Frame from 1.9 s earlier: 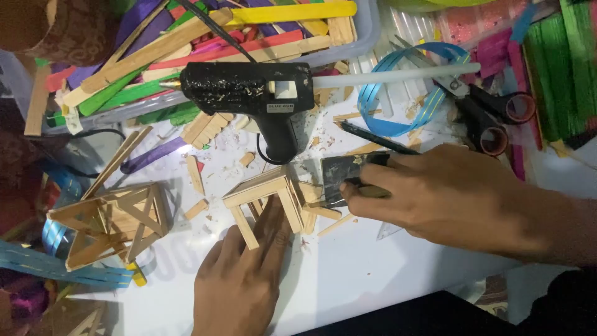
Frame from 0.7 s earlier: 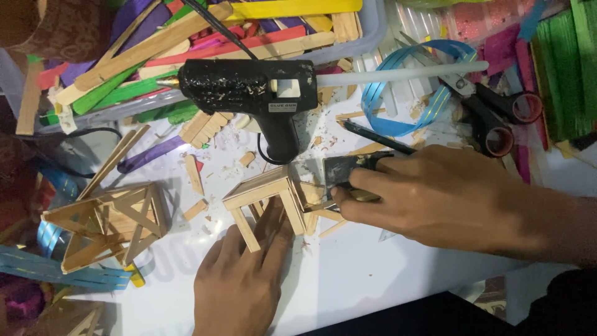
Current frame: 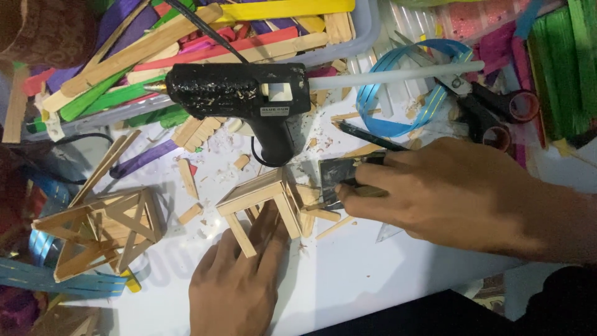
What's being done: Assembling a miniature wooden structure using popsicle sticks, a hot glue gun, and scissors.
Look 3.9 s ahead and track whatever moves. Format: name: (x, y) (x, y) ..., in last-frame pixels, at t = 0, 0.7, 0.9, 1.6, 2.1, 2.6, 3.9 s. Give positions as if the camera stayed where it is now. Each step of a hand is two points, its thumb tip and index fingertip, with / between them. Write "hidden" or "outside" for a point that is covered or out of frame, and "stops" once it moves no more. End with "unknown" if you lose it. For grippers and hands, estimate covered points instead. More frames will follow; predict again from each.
right hand: (406, 196)/(362, 196) (391, 195)/(346, 196) (397, 189)/(347, 193) (410, 196)/(360, 193) (392, 195)/(351, 202) (387, 183)/(351, 196) (389, 183)/(347, 192)

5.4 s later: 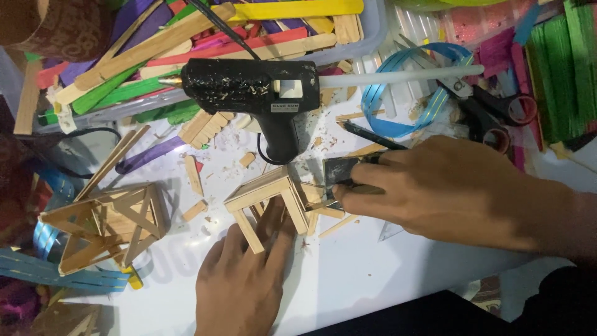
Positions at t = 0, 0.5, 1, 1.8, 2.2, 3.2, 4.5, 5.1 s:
miniature popsicle-stick table: (269, 201) (268, 199) (251, 188) (289, 212) (294, 163) (314, 161) (355, 230) (310, 273)
craft knife with pale yellow handle: (357, 191) (367, 179) (387, 177) (398, 158) stops
short wooden stick piece: (327, 212) (327, 212) (303, 240) (357, 239) (401, 222) (399, 225) (371, 222) (369, 192)
left hand: (262, 245)/(287, 210) (257, 251)/(286, 210) (265, 232)/(267, 215) (345, 259)/(325, 262) (369, 217)/(385, 269) (352, 200)/(384, 232) (404, 273)/(400, 213) unknown
right hand: (404, 188)/(359, 195) (423, 197)/(364, 181) (442, 174)/(374, 158) (410, 268)/(389, 259) (448, 229)/(444, 241) (464, 213)/(456, 225) (405, 235)/(429, 226) (395, 208)/(382, 193)

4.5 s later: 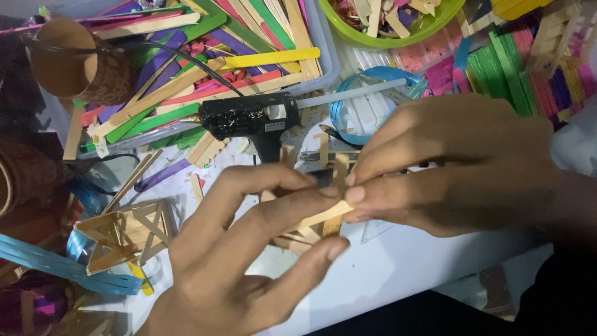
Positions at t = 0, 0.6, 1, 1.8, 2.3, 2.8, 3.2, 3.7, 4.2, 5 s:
miniature popsicle-stick table: (303, 210) (256, 221) (253, 246) (261, 223) (274, 208) (269, 207) (288, 206) (302, 203) (309, 194) (365, 182)
craft knife with pale yellow handle: (339, 161) (339, 161) (339, 161) (339, 161) (346, 166) (322, 217) (311, 252) (310, 243) (323, 279) (383, 195)
short wooden stick piece: (328, 213) (333, 193) hidden hidden hidden hidden hidden hidden hidden hidden
black rectangular pad: (323, 178) (323, 178) (323, 178) (323, 178) (323, 178) (323, 178) (323, 178) (337, 184) (357, 171) (410, 133)
dark green pencil: (338, 136) (338, 136) (338, 136) (338, 136) (338, 136) (338, 136) (338, 136) (338, 136) (338, 136) (414, 117)
black and red scissors: (427, 117) (427, 117) (427, 117) (427, 117) (427, 117) (427, 117) (427, 117) (427, 117) (427, 117) (435, 108)
loop of blue ribbon: (375, 103) (375, 103) (375, 103) (375, 103) (375, 103) (375, 103) (375, 103) (375, 103) (375, 103) (395, 98)
left hand: (336, 237)/(327, 193) (260, 281)/(265, 137) (273, 255)/(258, 202) (302, 274)/(276, 217) (264, 235)/(283, 214) (283, 195)/(283, 209) (310, 215)/(309, 222) (333, 220)/(331, 228) (314, 200)/(330, 190) (356, 169)/(380, 152)
right hand: (346, 216)/(354, 204) (341, 199)/(333, 189) (304, 225)/(312, 219) (364, 140)/(343, 150) (366, 167)/(367, 157) (367, 202)/(343, 196) (331, 214)/(326, 226) (312, 194)/(313, 165) (340, 230)/(325, 246) (397, 179)/(379, 177)

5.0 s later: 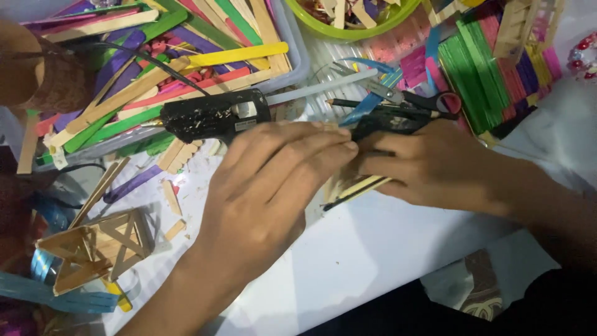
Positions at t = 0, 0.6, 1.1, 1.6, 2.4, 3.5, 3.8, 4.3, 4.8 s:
miniature popsicle-stick table: (336, 177) (324, 159) (318, 148) (327, 131) (326, 136) (333, 141) stops
craft knife with pale yellow handle: (359, 189) (363, 190) (348, 219) (392, 169) (393, 161) (366, 155) (370, 150) (372, 144) (377, 143)
black rectangular pad: (384, 125) (374, 134) (380, 124) stops
loop of blue ribbon: (368, 91) (359, 73) stops
left hand: (325, 163)/(350, 146) (342, 153)/(346, 149) (325, 168)/(328, 163) (334, 166)/(320, 162) (308, 174)/(317, 157) (267, 203)/(323, 155) (271, 201)/(322, 156) (264, 203)/(322, 159) (265, 201)/(320, 158)
right hand: (376, 172)/(359, 171) (375, 191)/(353, 174) (366, 180)/(361, 198) (370, 171)/(358, 135) (398, 177)/(382, 158) (390, 165)/(381, 149) (393, 157)/(381, 144) (384, 155)/(379, 140) (409, 146)/(378, 140)

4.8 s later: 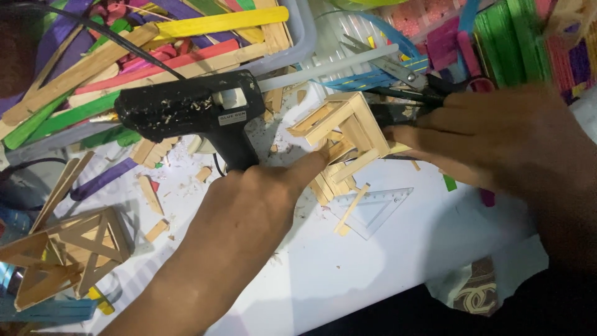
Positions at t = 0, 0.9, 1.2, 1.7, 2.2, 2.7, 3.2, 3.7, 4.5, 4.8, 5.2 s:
right hand: (427, 142)/(393, 135) (403, 150)/(396, 139) (421, 144)/(399, 136) (402, 147)/(402, 140) (410, 137)/(412, 147) (427, 144)/(397, 133) (406, 151)/(402, 146) (402, 148)/(399, 139) (406, 151)/(398, 142) (400, 143)/(408, 142) (417, 145)/(399, 137)

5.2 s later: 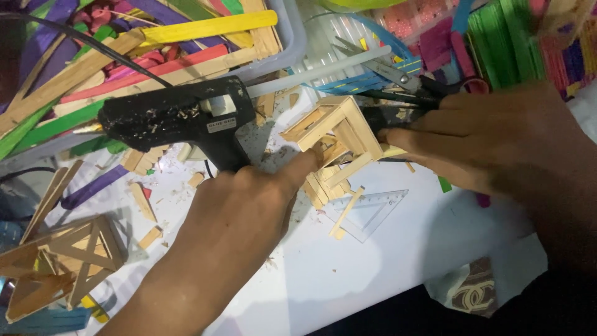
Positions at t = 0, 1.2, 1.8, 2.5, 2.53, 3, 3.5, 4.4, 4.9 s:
miniature popsicle-stick table: (334, 138) (336, 137) (333, 135) (366, 184) (372, 176) (294, 143) (316, 153) (296, 161) (285, 154)
craft knife with pale yellow handle: (392, 151) (392, 151) (410, 183) hidden hidden hidden hidden hidden hidden
left hand: (256, 204)/(315, 158) (258, 201)/(314, 158) (313, 181)/(311, 165) (348, 268)/(346, 262) (346, 283)/(344, 257) (316, 255)/(317, 211) (341, 240)/(337, 220) (344, 239)/(329, 222) (336, 225)/(317, 227)
right hand: (409, 147)/(391, 140) (406, 150)/(390, 141) (439, 189)/(397, 167) (376, 233)/(381, 160) (374, 234)/(385, 154) (340, 207)/(328, 174) (343, 213)/(349, 205) (355, 211)/(355, 194) (359, 224)/(346, 201)

